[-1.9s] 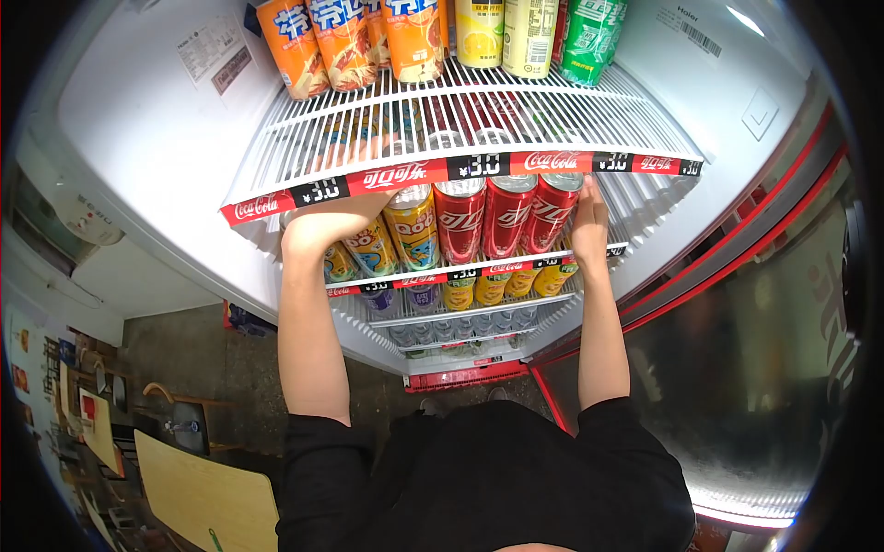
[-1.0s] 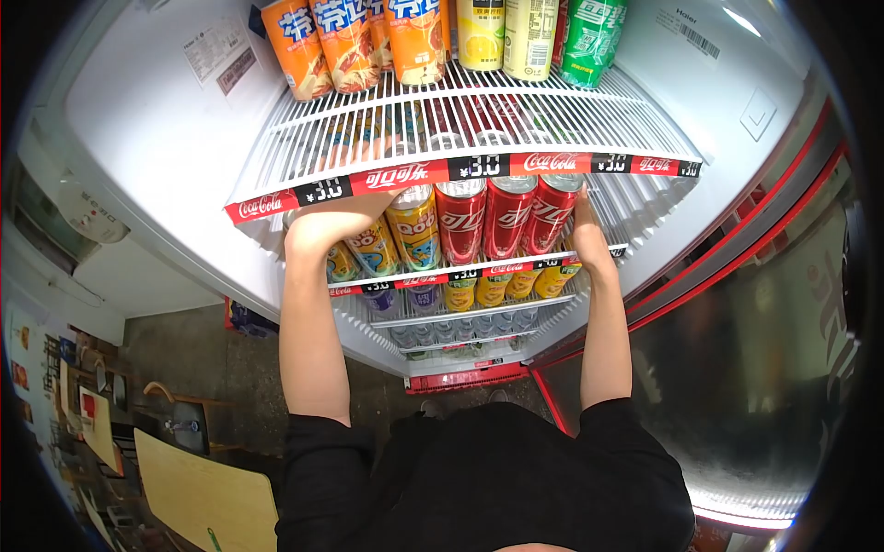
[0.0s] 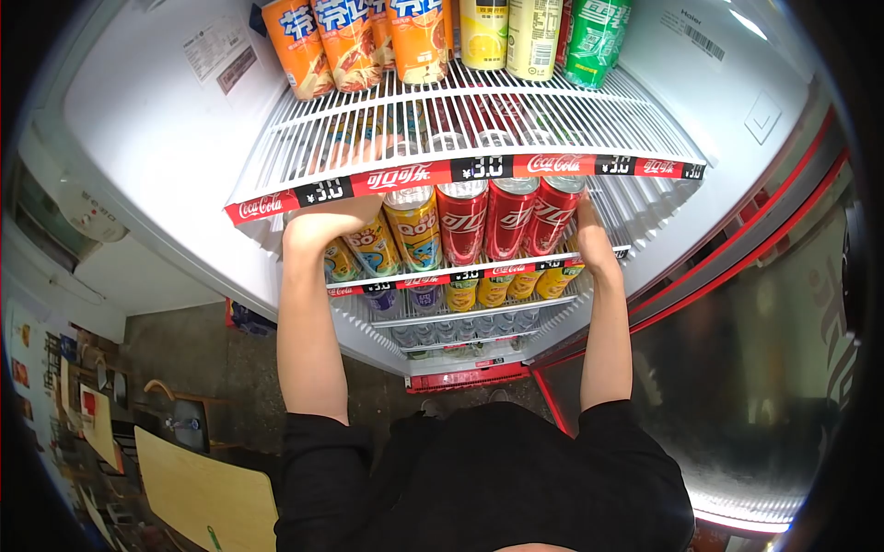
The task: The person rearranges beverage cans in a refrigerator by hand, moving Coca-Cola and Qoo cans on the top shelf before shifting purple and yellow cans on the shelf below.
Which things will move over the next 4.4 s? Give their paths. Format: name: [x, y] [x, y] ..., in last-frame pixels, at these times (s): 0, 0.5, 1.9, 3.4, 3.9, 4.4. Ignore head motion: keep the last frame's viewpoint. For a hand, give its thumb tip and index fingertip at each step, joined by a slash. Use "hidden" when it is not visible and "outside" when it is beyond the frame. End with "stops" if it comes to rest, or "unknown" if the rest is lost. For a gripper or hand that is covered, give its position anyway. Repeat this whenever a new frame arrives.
left hand: [374, 181]/[371, 145] [372, 174]/[368, 154] [382, 182]/[367, 155] [384, 185]/[371, 163] [385, 183]/[368, 156] [384, 185]/[368, 154]

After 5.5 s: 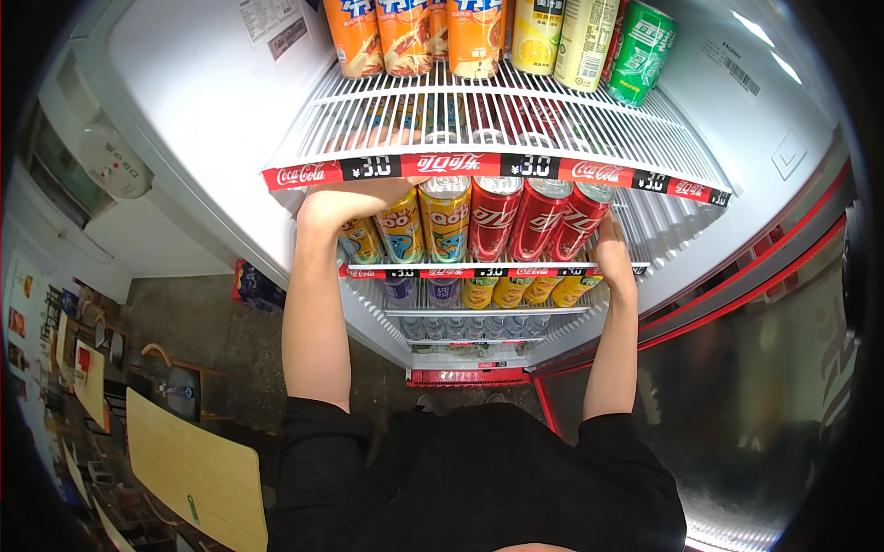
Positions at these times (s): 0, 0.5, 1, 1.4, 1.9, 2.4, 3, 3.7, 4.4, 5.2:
left hand: [419, 171]/[406, 136] [423, 168]/[406, 150] [423, 166]/[403, 153] [420, 167]/[403, 152] [423, 165]/[405, 153] [420, 167]/[397, 157] [416, 169]/[402, 140] [423, 166]/[404, 153] [418, 169]/[406, 138] [423, 166]/[404, 152]

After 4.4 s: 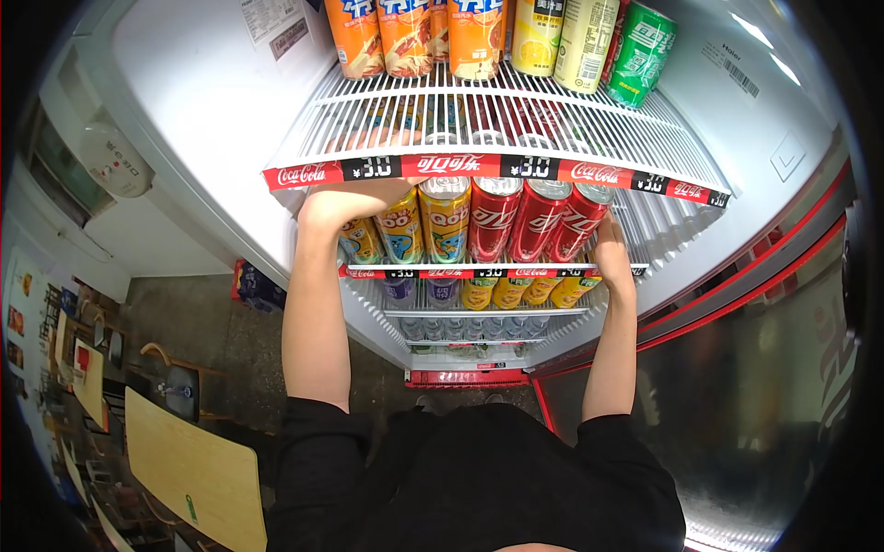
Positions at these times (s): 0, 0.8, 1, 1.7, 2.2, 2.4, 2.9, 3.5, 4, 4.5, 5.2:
left hand: [418, 170]/[406, 139] [423, 166]/[405, 153] [423, 168]/[404, 152] [422, 167]/[404, 154] [419, 168]/[407, 152] [412, 170]/[404, 153] [393, 197]/[375, 199] [432, 371]/[430, 362] [422, 377]/[421, 369] [414, 382]/[414, 363] [429, 376]/[428, 356]
right hand: [605, 211]/[589, 200] [603, 211]/[588, 200] [602, 211]/[586, 198] [602, 212]/[588, 196] [603, 210]/[587, 196] [600, 217]/[589, 199] [600, 215]/[587, 200] [604, 210]/[594, 213] [608, 216]/[600, 224] [502, 370]/[498, 375] [473, 369]/[482, 355]

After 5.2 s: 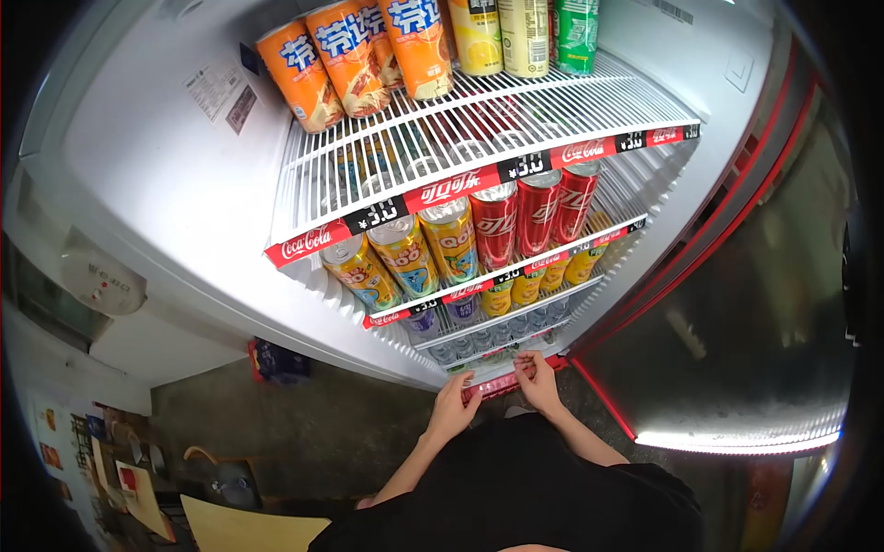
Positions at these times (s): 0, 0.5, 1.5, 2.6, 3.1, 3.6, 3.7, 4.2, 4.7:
left hand: [479, 392]/[471, 374] [472, 379]/[456, 360] [480, 326]/[442, 310] [480, 313]/[440, 299] [481, 312]/[442, 298] [481, 313]/[438, 299] [481, 314]/[439, 299] [481, 313]/[440, 298] [479, 332]/[445, 318]
right hand: [517, 370]/[521, 355] [522, 327]/[534, 303] [522, 311]/[544, 284] [517, 306]/[534, 282] [513, 313]/[523, 299] [514, 312]/[522, 309] stops

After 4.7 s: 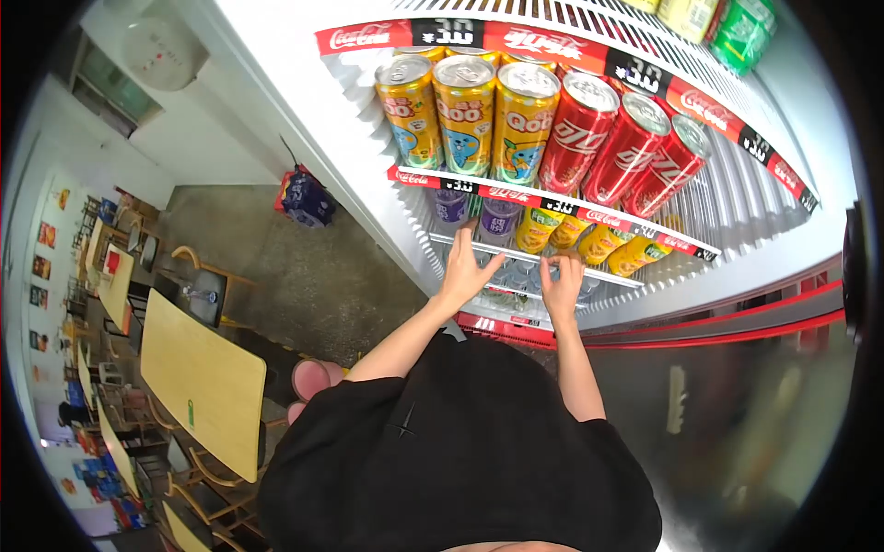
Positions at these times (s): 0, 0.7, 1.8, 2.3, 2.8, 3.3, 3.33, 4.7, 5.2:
purple drink can: [450, 206] [450, 204] [467, 203] [469, 204] [471, 203] [469, 198] [469, 199] [451, 203] [448, 203]
left hand: [499, 255]/[475, 221] [470, 218]/[434, 195] [479, 208]/[458, 188] [480, 209]/[457, 189] [478, 213]/[458, 192] [480, 210]/[452, 185] [481, 209]/[452, 182] [465, 233]/[441, 212] [465, 230]/[429, 198]

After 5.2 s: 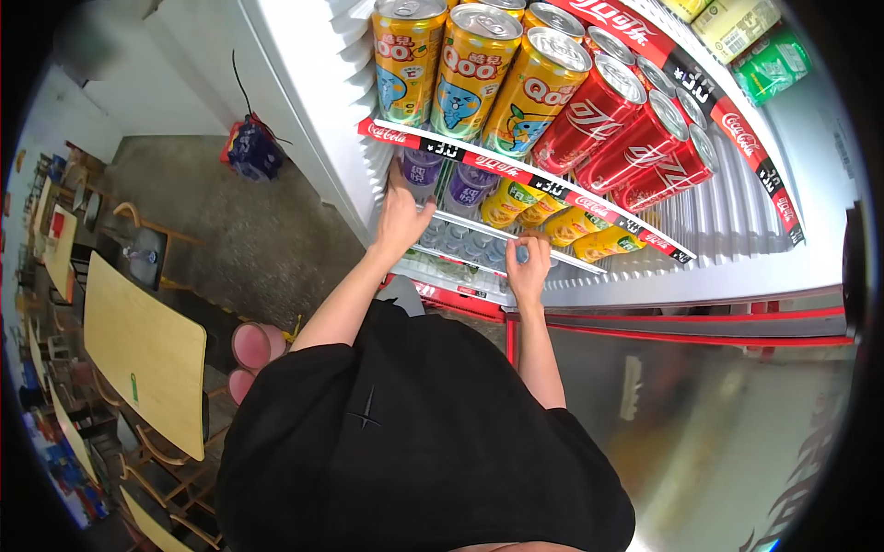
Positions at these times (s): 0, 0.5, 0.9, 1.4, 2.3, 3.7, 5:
left hand: [431, 197]/[396, 159] [461, 241]/[436, 200] [482, 211]/[453, 170] [479, 201]/[452, 166] [472, 204]/[442, 171] [465, 212]/[430, 183] [462, 212]/[436, 180]
right hand: [511, 242]/[520, 245] [510, 236]/[518, 240] [509, 236]/[517, 241] [509, 235]/[517, 238] [505, 233]/[521, 226] [502, 229]/[511, 221] [503, 233]/[510, 232]

